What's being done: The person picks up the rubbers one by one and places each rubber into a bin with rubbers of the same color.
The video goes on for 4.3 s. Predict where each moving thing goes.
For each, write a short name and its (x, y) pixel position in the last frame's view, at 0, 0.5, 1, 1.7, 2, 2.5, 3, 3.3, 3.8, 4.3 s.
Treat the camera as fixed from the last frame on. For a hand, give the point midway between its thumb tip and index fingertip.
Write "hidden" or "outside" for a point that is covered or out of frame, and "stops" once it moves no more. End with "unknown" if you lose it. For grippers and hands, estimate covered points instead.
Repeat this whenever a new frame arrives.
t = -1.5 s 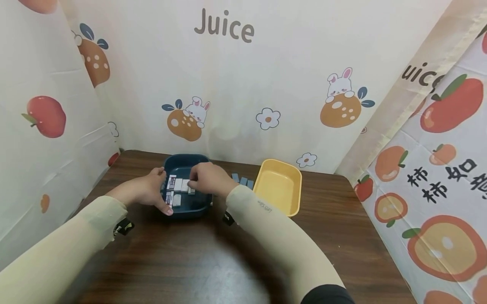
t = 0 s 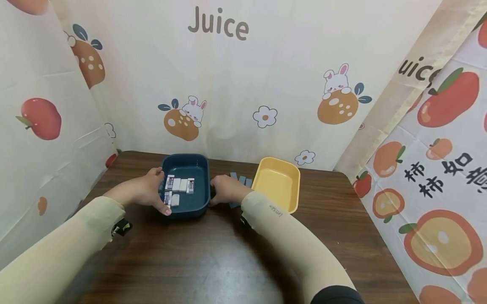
white rubber in printed sleeve: (211, 202) (213, 191) (210, 177) (184, 194) (183, 196) stops
right hand: (208, 203) (212, 194) (208, 179) (181, 197) (181, 201) (180, 203) (182, 188) (204, 174) (214, 187) (215, 192)

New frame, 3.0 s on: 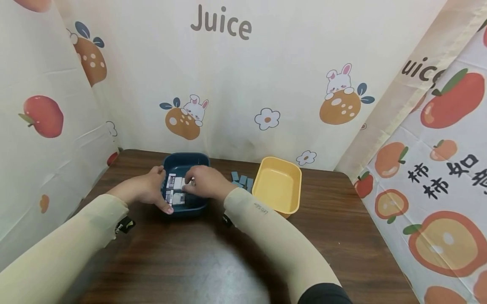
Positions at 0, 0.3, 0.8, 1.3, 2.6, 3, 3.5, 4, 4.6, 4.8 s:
small white rubber: (218, 189) (218, 189) (218, 189) (217, 188) (191, 190) (187, 195) (186, 197) stops
right hand: (183, 187) (206, 174) (215, 186) (217, 191) (186, 195) (184, 201) (183, 201) (213, 183) (271, 181) (278, 184)

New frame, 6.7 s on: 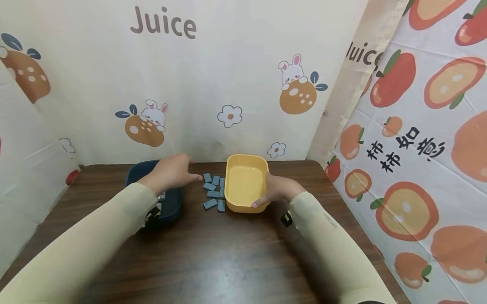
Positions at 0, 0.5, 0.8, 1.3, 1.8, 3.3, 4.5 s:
blue-gray rubber: (207, 177) hidden hidden hidden (207, 177) (244, 166) hidden
left hand: (196, 173) (208, 177) (210, 177) (209, 179) (209, 179) (239, 170) (257, 176)

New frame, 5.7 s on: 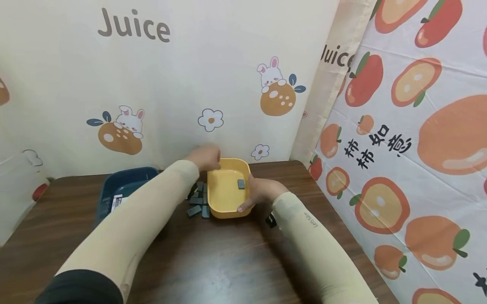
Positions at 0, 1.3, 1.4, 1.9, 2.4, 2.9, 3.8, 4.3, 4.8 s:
blue-gray rubber: hidden (194, 192) (193, 191) (193, 181) (213, 165) (229, 177) (233, 182) stops
left hand: (215, 167) (196, 196) (195, 196) (192, 180) (210, 170) (228, 182) (231, 188) (233, 187) (217, 171)

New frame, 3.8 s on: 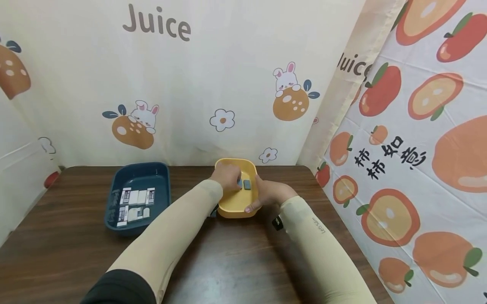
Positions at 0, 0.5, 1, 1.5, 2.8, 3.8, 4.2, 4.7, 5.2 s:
blue-gray rubber: (206, 184) (206, 184) (206, 184) (206, 184) (206, 182) (211, 162) (222, 167) (231, 177) (233, 182)
left hand: (238, 189) (239, 188) (225, 170) (204, 166) (206, 188) (208, 168) (223, 170) (230, 182) (232, 187)

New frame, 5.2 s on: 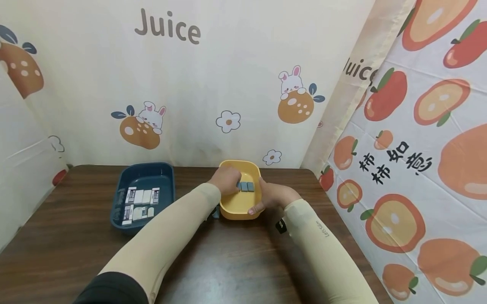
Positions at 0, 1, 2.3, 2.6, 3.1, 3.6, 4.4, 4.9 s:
blue-gray rubber: (206, 201) (206, 201) (206, 201) (207, 200) (206, 197) (216, 168) (231, 180) (234, 187)
left hand: (237, 190) (228, 170) (210, 202) (207, 203) (206, 202) (211, 173) (230, 186) (231, 191)

